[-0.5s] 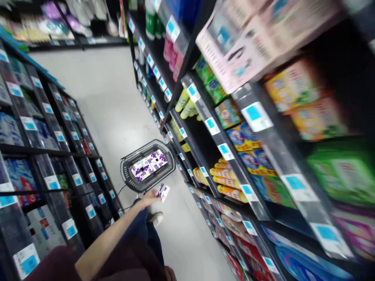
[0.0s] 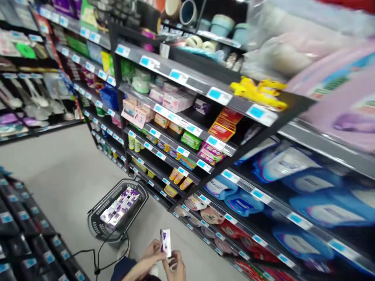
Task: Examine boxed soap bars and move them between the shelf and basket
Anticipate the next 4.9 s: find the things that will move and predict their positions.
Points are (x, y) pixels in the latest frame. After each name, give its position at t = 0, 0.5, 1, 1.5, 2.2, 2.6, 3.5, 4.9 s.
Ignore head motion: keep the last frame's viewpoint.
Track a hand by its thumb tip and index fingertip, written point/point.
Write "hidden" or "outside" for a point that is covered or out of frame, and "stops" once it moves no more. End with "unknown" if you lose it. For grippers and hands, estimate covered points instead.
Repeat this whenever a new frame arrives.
white and purple LUX soap box: (166, 243) (163, 250) (143, 236) (136, 241) (134, 245) (134, 243) (133, 246) (140, 247)

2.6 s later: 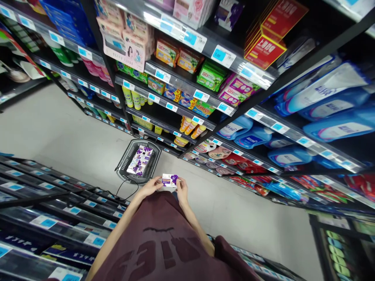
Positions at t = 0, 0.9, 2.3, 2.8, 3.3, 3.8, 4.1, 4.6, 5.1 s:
white and purple LUX soap box: (170, 181) (173, 183) (180, 182) (175, 180) (172, 184) (173, 180) (174, 179) (175, 179) (177, 175)
left hand: (164, 185)/(164, 178) (172, 190)/(173, 177) (170, 188)/(174, 174) (166, 186)/(172, 174) (167, 190)/(176, 178) (169, 186)/(174, 173) (168, 183)/(171, 170) (167, 183)/(170, 169) (169, 180)/(169, 165)
right hand: (178, 180)/(177, 178) (175, 182)/(172, 177) (188, 180)/(175, 179) (182, 181)/(172, 179) (174, 185)/(174, 180) (182, 177)/(177, 176) (182, 178)/(179, 177) (184, 178)/(182, 176) (187, 174)/(186, 171)

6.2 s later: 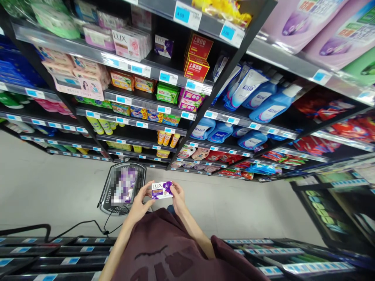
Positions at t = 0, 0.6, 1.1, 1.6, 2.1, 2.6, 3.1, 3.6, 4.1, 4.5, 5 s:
white and purple LUX soap box: (162, 190) (163, 190) (163, 191) (164, 191) (161, 195) (153, 195) (154, 197) (153, 196) (154, 195) (154, 194) (158, 191)
left hand: (154, 198)/(153, 184) (154, 198)/(153, 183) (156, 201)/(153, 185) (156, 200)/(155, 185) (157, 202)/(159, 186) (159, 202)/(157, 191) (160, 204)/(158, 187) (159, 202)/(156, 186) stops
right hand: (171, 186)/(171, 183) (171, 186)/(170, 184) (173, 186)/(170, 184) (173, 186)/(173, 186) (166, 191)/(170, 191) (169, 187)/(167, 189) (164, 191)/(162, 194) (164, 192)/(163, 194) (164, 191)/(163, 194) (164, 191)/(163, 194) (168, 189)/(162, 190)

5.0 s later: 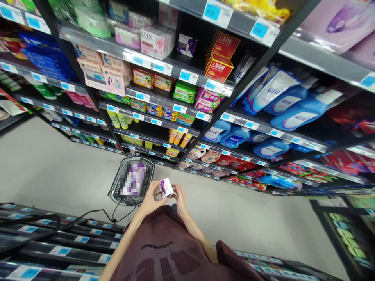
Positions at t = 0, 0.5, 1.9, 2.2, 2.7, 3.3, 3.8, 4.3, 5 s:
right hand: (176, 186)/(171, 187) (173, 187)/(170, 185) (174, 187)/(171, 186) (174, 187)/(172, 185) (165, 195)/(167, 183) (181, 187)/(166, 188) (181, 187)/(166, 188) (181, 187)/(166, 187) (177, 191)/(166, 191)

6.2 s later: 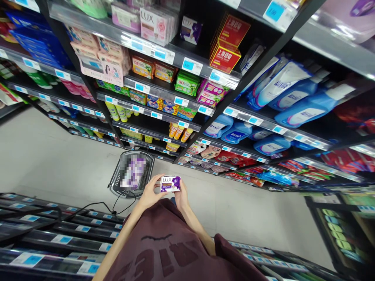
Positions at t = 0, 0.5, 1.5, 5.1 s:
white and purple LUX soap box: (171, 183) (156, 186) (163, 184) hidden
left hand: (167, 191)/(165, 175) (165, 194)/(162, 177) (157, 189)/(159, 174) (147, 171)/(156, 169)
right hand: (181, 180)/(176, 181) (178, 183)/(169, 189) (172, 180)/(169, 179) (154, 185)/(149, 179)

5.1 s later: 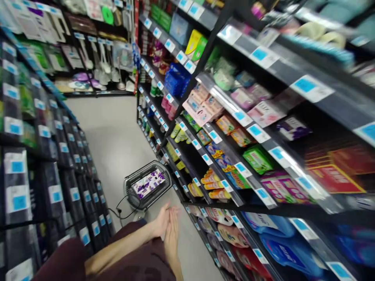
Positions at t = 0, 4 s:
right hand: (167, 224)/(166, 213) (213, 266)/(215, 254)

